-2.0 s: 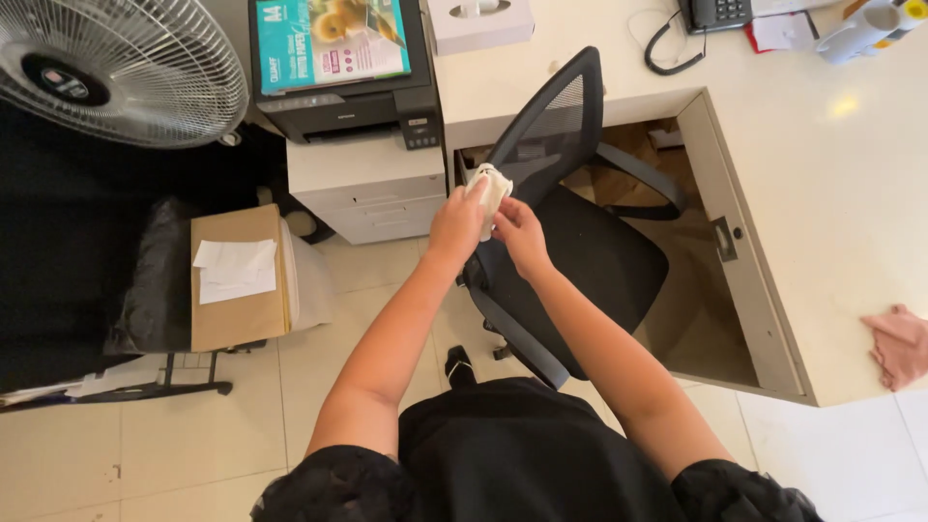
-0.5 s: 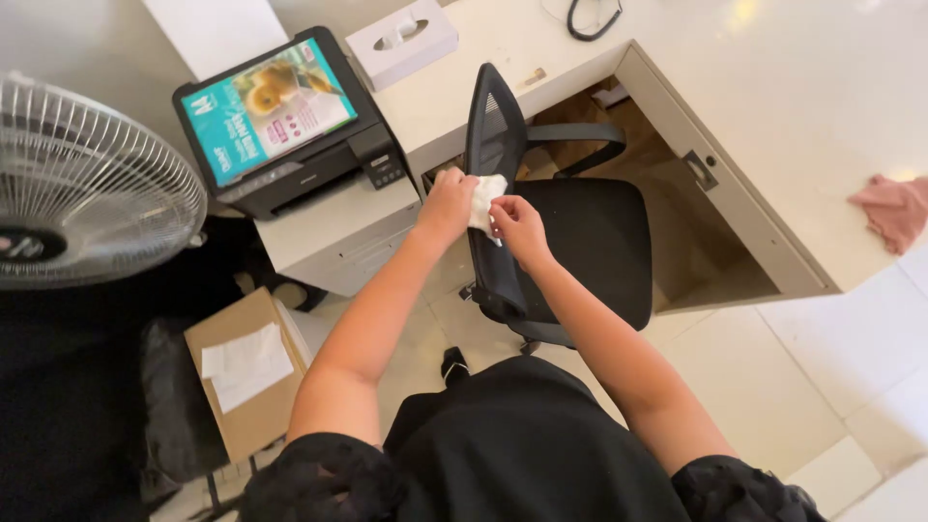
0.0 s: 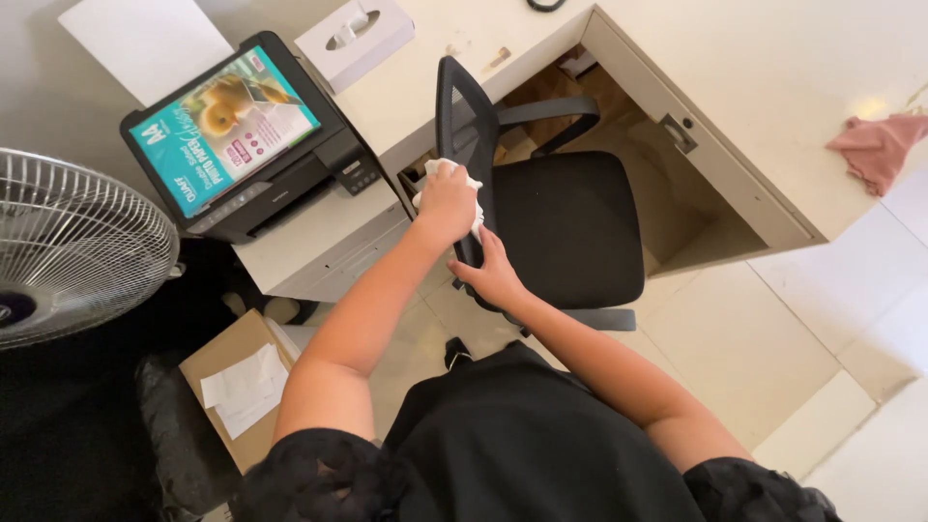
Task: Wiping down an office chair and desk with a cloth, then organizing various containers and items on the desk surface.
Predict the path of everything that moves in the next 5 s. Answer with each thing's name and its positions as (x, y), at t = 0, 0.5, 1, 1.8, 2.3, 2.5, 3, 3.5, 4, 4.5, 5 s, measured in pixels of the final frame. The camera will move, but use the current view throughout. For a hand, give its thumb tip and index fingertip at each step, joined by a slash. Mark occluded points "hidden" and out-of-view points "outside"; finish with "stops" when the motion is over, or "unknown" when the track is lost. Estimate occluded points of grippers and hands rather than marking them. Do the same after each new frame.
white wiping cloth: (450, 193) (453, 199) (450, 137) (451, 122) (459, 136) (466, 150) (470, 167) (476, 139) (423, 190) (452, 246) (463, 218)
black mesh office chair: (534, 215) (550, 218) (528, 196) (536, 213) (538, 202) (527, 199) (524, 178) (531, 166) (492, 197) (479, 198) (506, 192)
left hand: (474, 198)/(462, 198) (478, 222)/(470, 222) (466, 143)/(460, 143) (468, 149)/(462, 144) (461, 149)/(458, 144) (461, 155)/(461, 155) (456, 151)/(457, 164) (480, 177)/(483, 182) (409, 167)/(415, 184) (442, 237)/(445, 244) (452, 203)/(452, 208)
right hand: (448, 262)/(480, 229) (438, 266)/(482, 216) (447, 268)/(479, 228) (453, 219)/(468, 200) (452, 228)/(469, 194) (442, 206)/(466, 189) (479, 196)/(479, 197) (495, 208)/(491, 202) (464, 246)/(458, 238) (472, 269)/(466, 241) (498, 263)/(495, 235)

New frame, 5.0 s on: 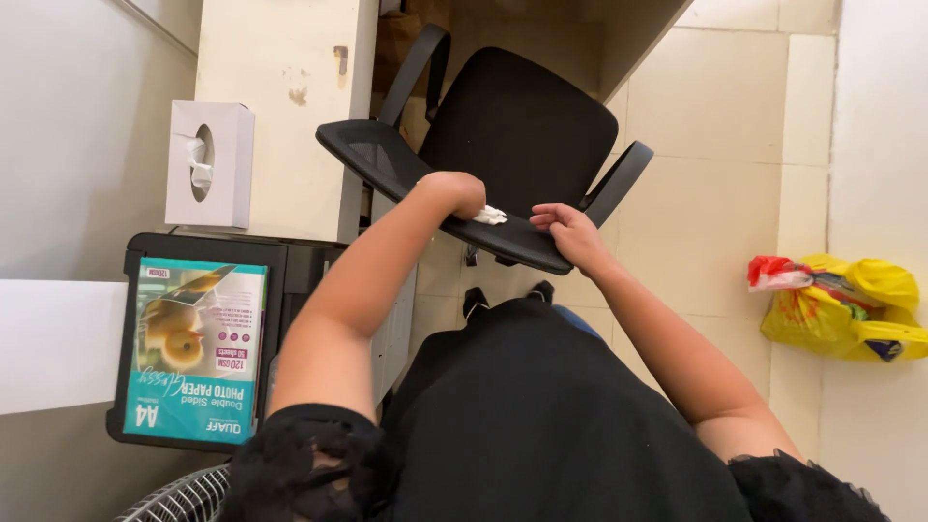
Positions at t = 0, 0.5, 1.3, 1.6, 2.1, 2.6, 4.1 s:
white wiping cloth: (489, 215) (596, 246) (543, 225) (470, 190) (509, 210) (548, 197) (542, 161)
black mesh office chair: (496, 157) (511, 155) (489, 126) stops
left hand: (470, 210)/(470, 213) (572, 239)/(582, 251) (566, 232)/(560, 238) (499, 196)/(501, 197) (559, 209)/(555, 211) (586, 186)/(565, 180) (571, 151)/(558, 159)
right hand: (558, 233)/(534, 209) (612, 234)/(594, 230) (616, 203)/(589, 196) (570, 213)/(545, 201) (547, 179)/(522, 177) (576, 162)/(552, 172) (622, 112)/(592, 131)

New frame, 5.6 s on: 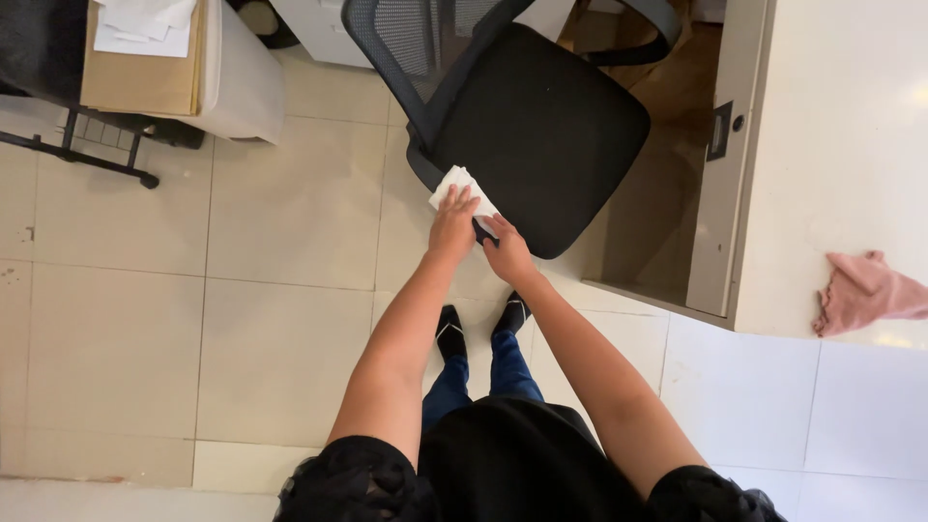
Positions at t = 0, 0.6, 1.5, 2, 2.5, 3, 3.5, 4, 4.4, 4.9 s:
white wiping cloth: (461, 193) (505, 210) (490, 125) (543, 150) (545, 146) (547, 149) (490, 101) (504, 69) (518, 39) (509, 31)
black mesh office chair: (505, 109) (494, 93) stops
left hand: (464, 224)/(477, 198) (527, 208)/(533, 197) (494, 141)/(486, 131) (544, 169)/(543, 159) (560, 173)/(553, 149) (572, 168)/(553, 156) (507, 112)/(485, 105) (508, 72)/(517, 89) (526, 51)/(516, 33) (519, 37)/(510, 16)
right hand: (486, 242)/(484, 219) (535, 219)/(539, 209) (517, 133)/(504, 119) (570, 171)/(565, 163) (567, 164)/(559, 148) (595, 135)/(585, 114) (587, 106)/(581, 85) (583, 87)/(582, 62) (568, 71)/(571, 48) (578, 68)/(582, 45)

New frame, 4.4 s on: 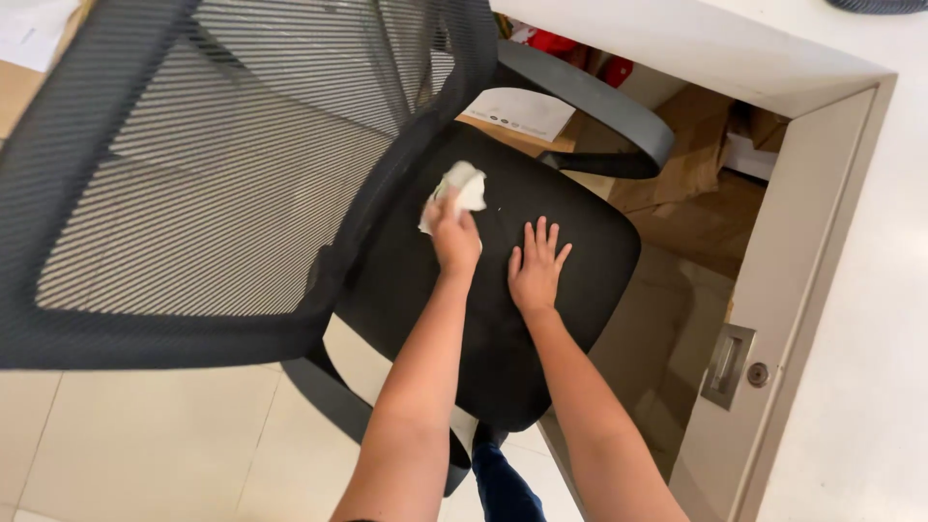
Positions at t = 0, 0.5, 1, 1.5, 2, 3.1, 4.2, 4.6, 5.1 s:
white wiping cloth: (455, 194) (453, 174) (514, 146) (498, 185) (576, 229) (524, 261) (514, 227) (520, 287) (492, 325)
left hand: (465, 211)/(454, 186) (465, 184)/(458, 157) (519, 148)/(531, 148) (510, 209)/(500, 198) (571, 242)/(596, 235) (509, 275)/(540, 263) (499, 235)/(526, 220) (499, 306)/(530, 294) (476, 351)/(496, 337)
right hand: (516, 250)/(527, 223) (529, 250)/(542, 224) (540, 251)/(554, 223) (565, 276)/(590, 252) (573, 273)/(606, 259) (582, 319)/(603, 300) (500, 319)/(562, 280) (511, 337)/(550, 297) (524, 373)/(536, 345)

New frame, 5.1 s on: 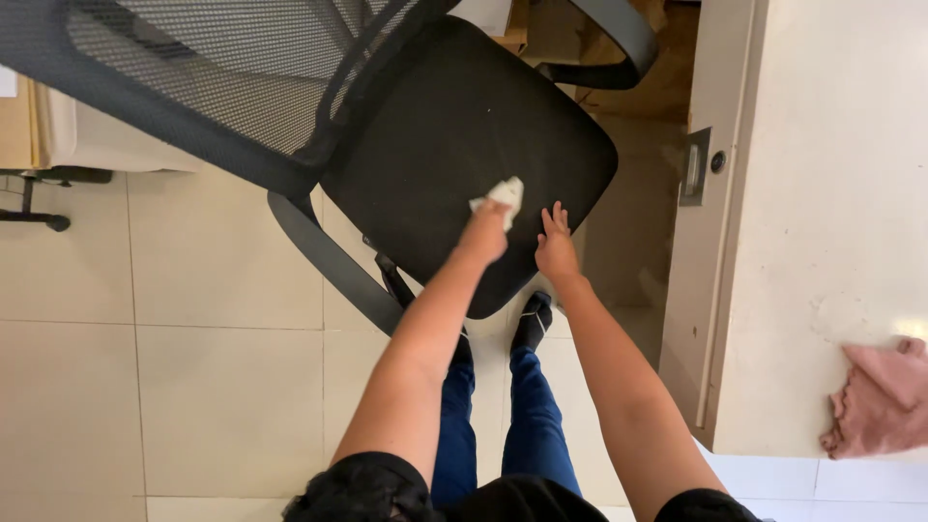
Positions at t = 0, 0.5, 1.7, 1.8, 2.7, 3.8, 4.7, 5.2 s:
white wiping cloth: (500, 200) (384, 185) (553, 220) (558, 229) (507, 337) (647, 480) (819, 439) (830, 433)
black mesh office chair: (413, 133) (413, 133) (415, 165) (416, 157) (419, 129) stops
left hand: (494, 227)/(507, 210) (385, 209)/(388, 192) (558, 247)/(566, 229) (556, 253)/(567, 248) (488, 363)/(504, 332) (637, 502)/(639, 439) (799, 444)/(806, 418) (844, 476)/(848, 442)
right hand: (541, 235)/(545, 208) (500, 267)/(491, 250) (547, 282)/(545, 262) (543, 286)/(543, 263) (521, 347)/(520, 336) (657, 508)/(654, 485) (876, 500)/(872, 472) (895, 496)/(892, 452)

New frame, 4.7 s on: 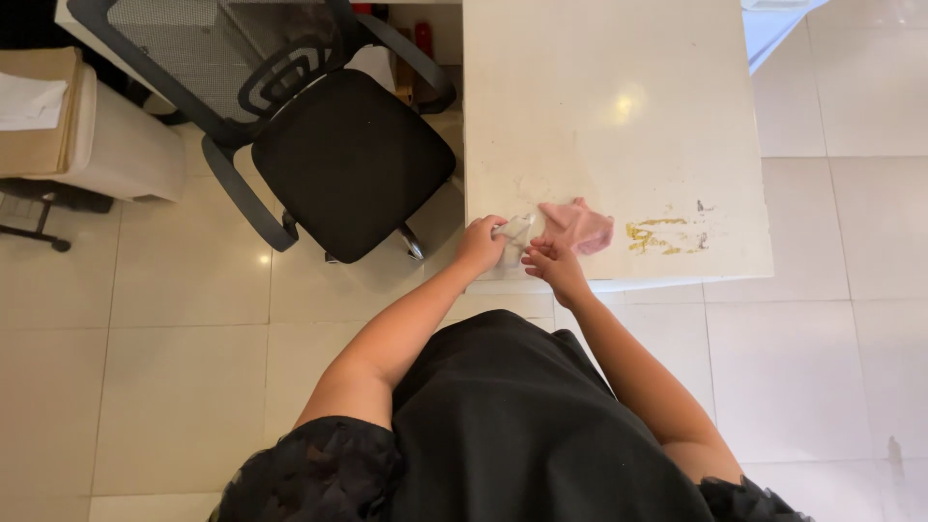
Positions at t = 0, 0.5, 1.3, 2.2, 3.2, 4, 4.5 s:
white wiping cloth: (513, 236) (503, 217) (471, 201) (367, 89) (414, 32) (391, 13) (409, 40)
left hand: (500, 238)/(506, 225) (518, 246)/(519, 227) (464, 216)/(467, 206) (361, 100)/(360, 84) (405, 42)/(414, 34) (389, 28)/(396, 15) (405, 55)/(415, 45)
right hand: (531, 253)/(534, 242) (535, 243)/(537, 224) (488, 223)/(486, 212) (401, 95)/(396, 91) (423, 51)/(434, 42) (423, 53)/(437, 45) (423, 71)/(440, 67)

